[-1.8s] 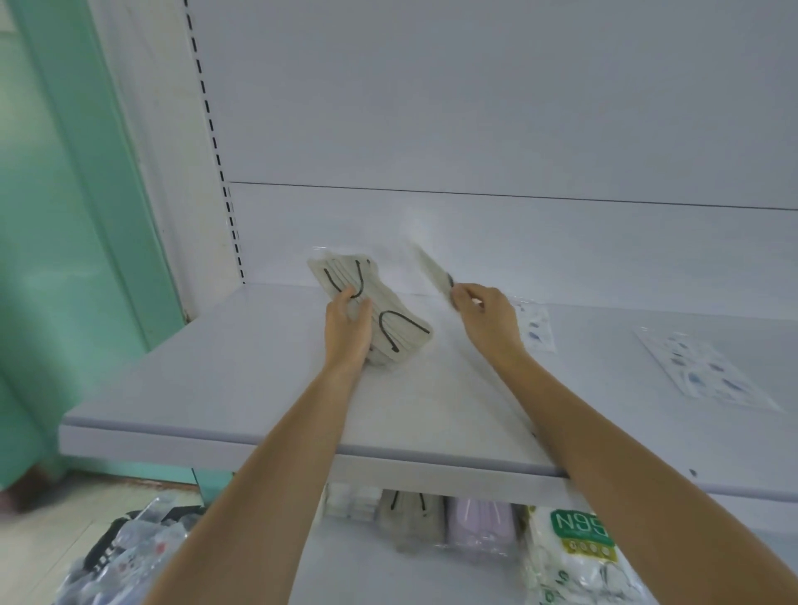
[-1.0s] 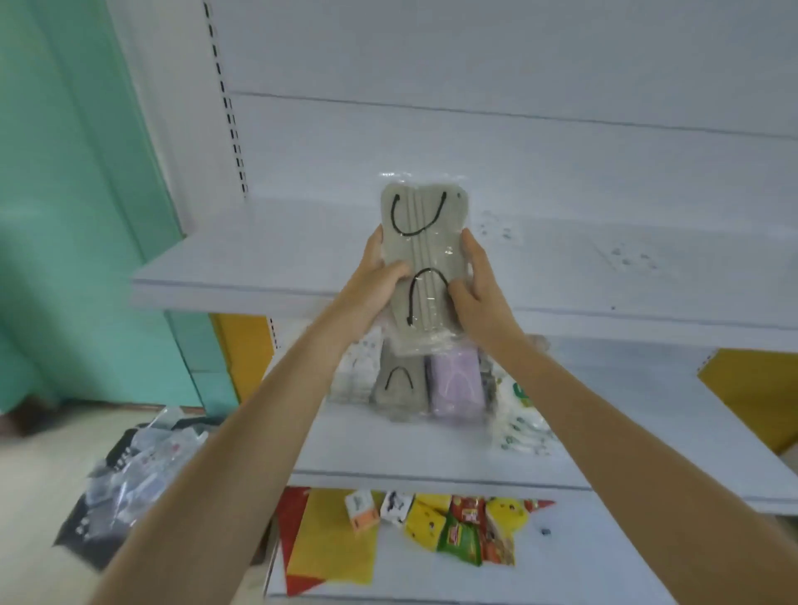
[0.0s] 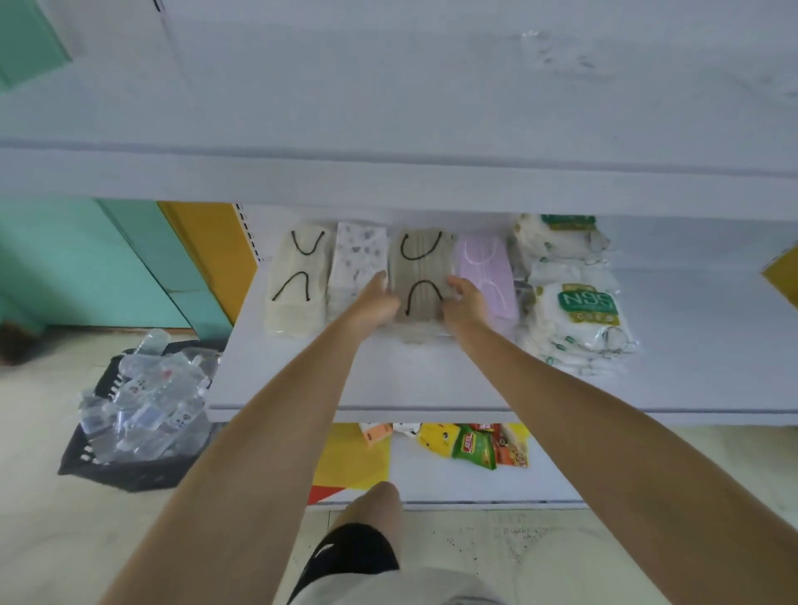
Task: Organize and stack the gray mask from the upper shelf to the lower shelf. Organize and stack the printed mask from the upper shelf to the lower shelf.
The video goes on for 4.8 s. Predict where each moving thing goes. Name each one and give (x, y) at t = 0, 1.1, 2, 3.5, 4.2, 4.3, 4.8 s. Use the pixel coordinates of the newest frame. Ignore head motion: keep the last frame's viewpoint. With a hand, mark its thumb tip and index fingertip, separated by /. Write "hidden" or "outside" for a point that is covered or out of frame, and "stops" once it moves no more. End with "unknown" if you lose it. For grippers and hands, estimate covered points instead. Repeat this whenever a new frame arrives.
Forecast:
white printed mask pack: (565, 54) (565, 54) (566, 50) (444, 219) (349, 303) (356, 283) (358, 255)
left hand: (396, 299)/(384, 270) (412, 334)/(413, 298) (565, 49)/(561, 25) (409, 304)/(413, 218) (312, 346)/(319, 311) (322, 319)/(329, 293) (335, 272)/(334, 255)
right hand: (451, 304)/(448, 278) (490, 338)/(480, 296) (775, 78)/outside (518, 279)/(520, 193) (382, 342)/(376, 311) (388, 315)/(382, 288) (370, 277)/(376, 255)

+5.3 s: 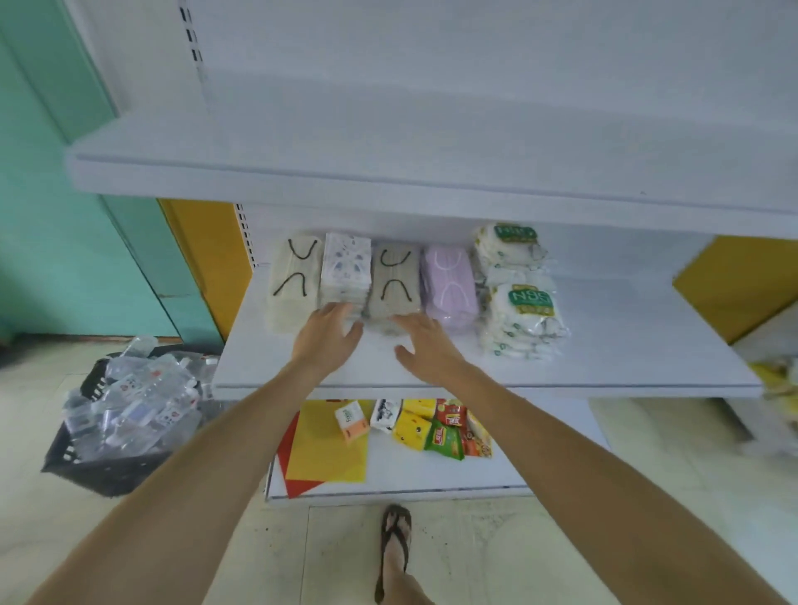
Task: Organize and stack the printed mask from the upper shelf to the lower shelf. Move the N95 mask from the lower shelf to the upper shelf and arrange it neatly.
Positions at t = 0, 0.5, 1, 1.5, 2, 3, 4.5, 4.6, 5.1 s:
bunch of N95 mask packs: (525, 316) (525, 316) (534, 319) (520, 320) (580, 325) (661, 292) (670, 295) stops
left hand: (359, 319)/(352, 302) (516, 313)/(500, 291) (547, 310)/(530, 286) (537, 324)/(523, 302) (579, 333)/(589, 332) (669, 293)/(648, 268) (672, 307)/(666, 281) stops
right hand: (396, 344)/(393, 312) (573, 331)/(567, 303) (566, 312)/(558, 290) (554, 323)/(549, 298) (606, 341)/(607, 316) (691, 290)/(703, 284) (689, 290)/(704, 265) (684, 288)/(685, 269) (676, 285)/(674, 267)

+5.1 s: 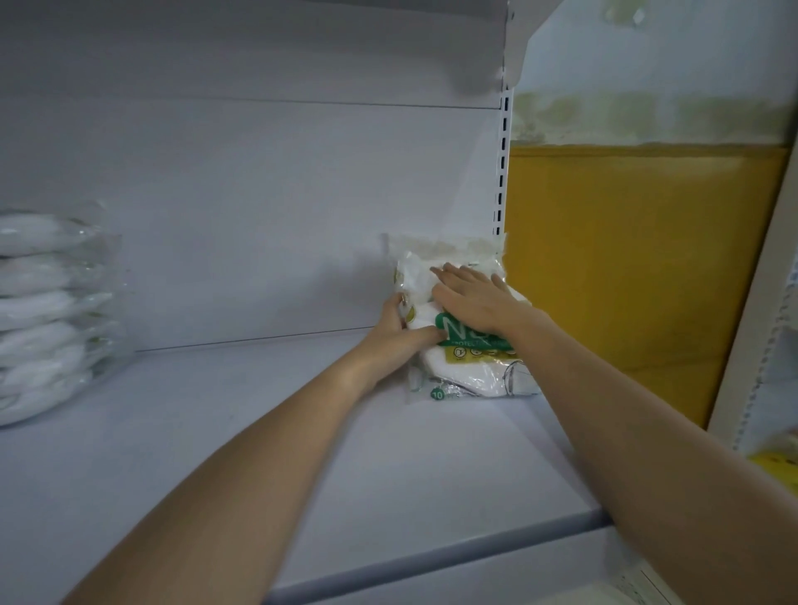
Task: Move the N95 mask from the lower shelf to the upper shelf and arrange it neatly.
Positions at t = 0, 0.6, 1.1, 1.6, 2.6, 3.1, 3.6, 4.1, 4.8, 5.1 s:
bunch of N95 mask packs: (464, 329) (471, 331) (462, 333) (457, 322) (436, 284) stops
bunch of N95 mask packs: (52, 250) (52, 250) (52, 250) (52, 250) (15, 245) (17, 221) (311, 263) (496, 354) (507, 366) (512, 371)
left hand: (443, 332)/(411, 293) (444, 336)/(420, 292) (454, 350)/(442, 315) (442, 336)/(405, 296) outside outside (213, 237)/(219, 231) (475, 411)/(415, 341) (495, 424)/(422, 337) (349, 334)/(292, 243)
right hand: (434, 286)/(431, 264) (439, 292)/(455, 248) (455, 318)/(472, 271) (448, 350)/(462, 282) outside outside (339, 338)/(354, 282) (505, 378)/(530, 299) (504, 385)/(513, 316) (360, 339)/(366, 254)

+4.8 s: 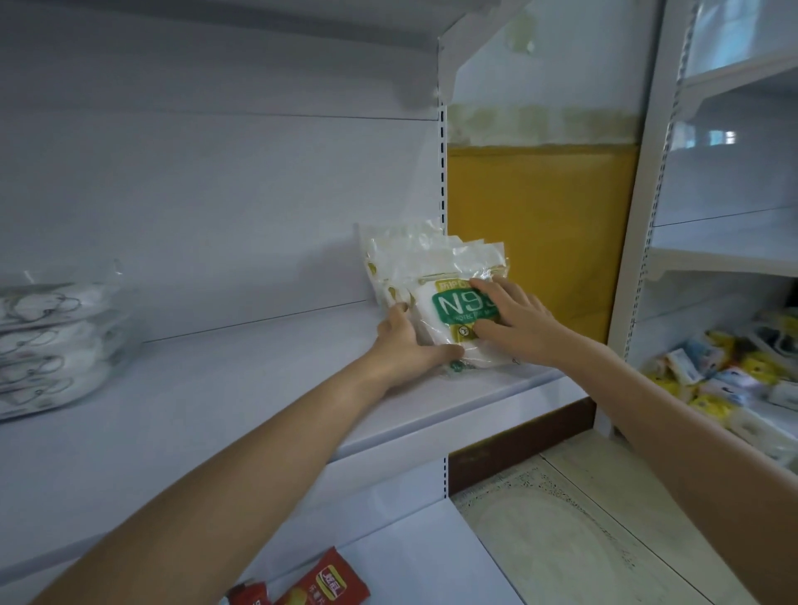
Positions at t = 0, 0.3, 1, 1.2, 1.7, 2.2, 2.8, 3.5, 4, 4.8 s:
bunch of N95 mask packs: (468, 309) (434, 308) stops
bunch of N95 mask packs: (60, 347) (60, 347) (48, 339) (67, 327) (202, 327) (248, 278) (294, 300) (321, 316) (330, 315) (327, 319)
left hand: (465, 345)/(404, 299) (361, 295)/(304, 233) (17, 409)/outside (48, 381)/outside (151, 280)/(147, 291) (226, 291)/(199, 241) (278, 290)/(216, 252) (249, 275)/(257, 282) (279, 282)/(296, 273) (282, 267)/(291, 277)
right hand: (467, 321)/(467, 276) (369, 298)/(364, 238) (59, 397)/(44, 297) (107, 364)/(69, 291) (210, 297)/(212, 287) (273, 269)/(280, 254) (276, 274)/(283, 226) (279, 294)/(294, 263) (277, 289)/(293, 240) (281, 300)/(300, 251)

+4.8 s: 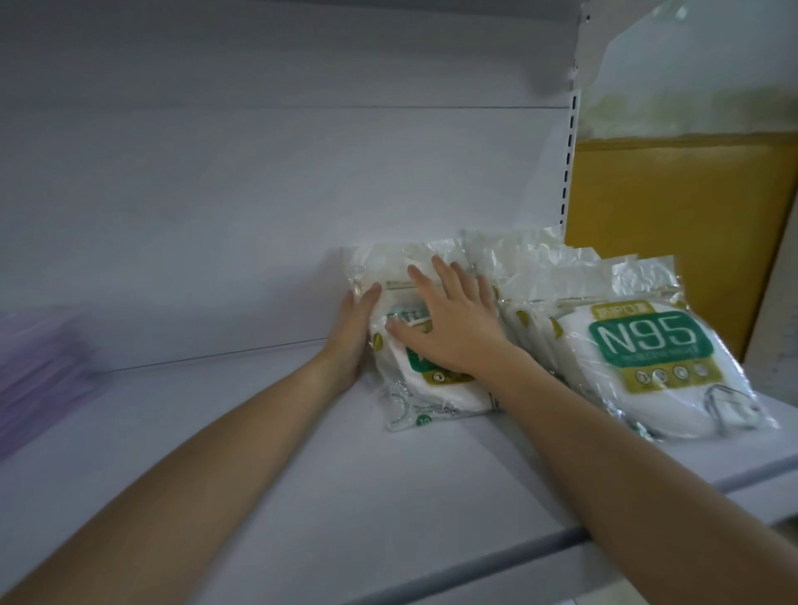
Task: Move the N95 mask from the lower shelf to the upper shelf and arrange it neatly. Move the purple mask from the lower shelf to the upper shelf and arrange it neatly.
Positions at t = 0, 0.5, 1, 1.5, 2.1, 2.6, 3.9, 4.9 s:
stack of purple mask packs: (41, 374) (41, 374) (41, 374) (41, 374) (123, 358) (161, 335) (270, 356) (278, 352)
left hand: (389, 282)/(392, 290) (336, 311)/(308, 273) (207, 403)/(195, 350) outside outside (69, 431)/outside (101, 415)/(138, 272) (86, 403)/(98, 327)
right hand: (390, 321)/(410, 263) (375, 336)/(390, 268) (335, 380)/(338, 303) (58, 470)/(49, 335) outside (103, 405)/(141, 347) (233, 383)/(196, 340) (237, 391)/(237, 336)

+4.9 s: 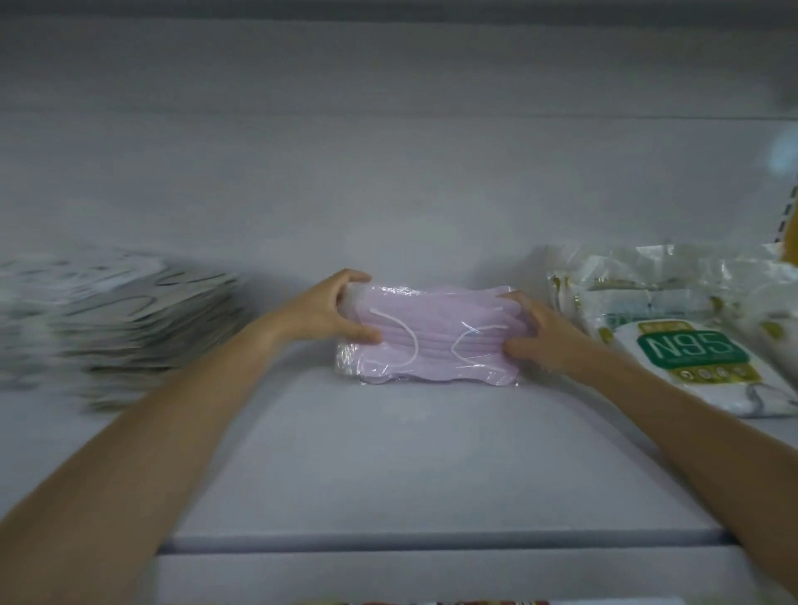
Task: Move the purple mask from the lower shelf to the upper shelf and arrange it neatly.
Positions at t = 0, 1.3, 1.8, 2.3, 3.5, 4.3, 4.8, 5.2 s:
stack of purple mask packs: (431, 334) (454, 334) (459, 329) (456, 332) (468, 331) (476, 308) (481, 310) (480, 319)
left hand: (386, 342)/(376, 287) (398, 351)/(369, 265) (406, 349)/(352, 256) (406, 359)/(386, 251) (420, 343)/(410, 281) (448, 323)/(409, 285) (457, 333)/(384, 270) (449, 329)/(387, 260)
right hand: (498, 353)/(484, 309) (505, 332)/(529, 269) (518, 266)/(536, 258) (522, 272)/(512, 290) (524, 356)/(527, 281) (528, 298)/(567, 251) (469, 269)/(474, 237) (466, 265)/(469, 252)

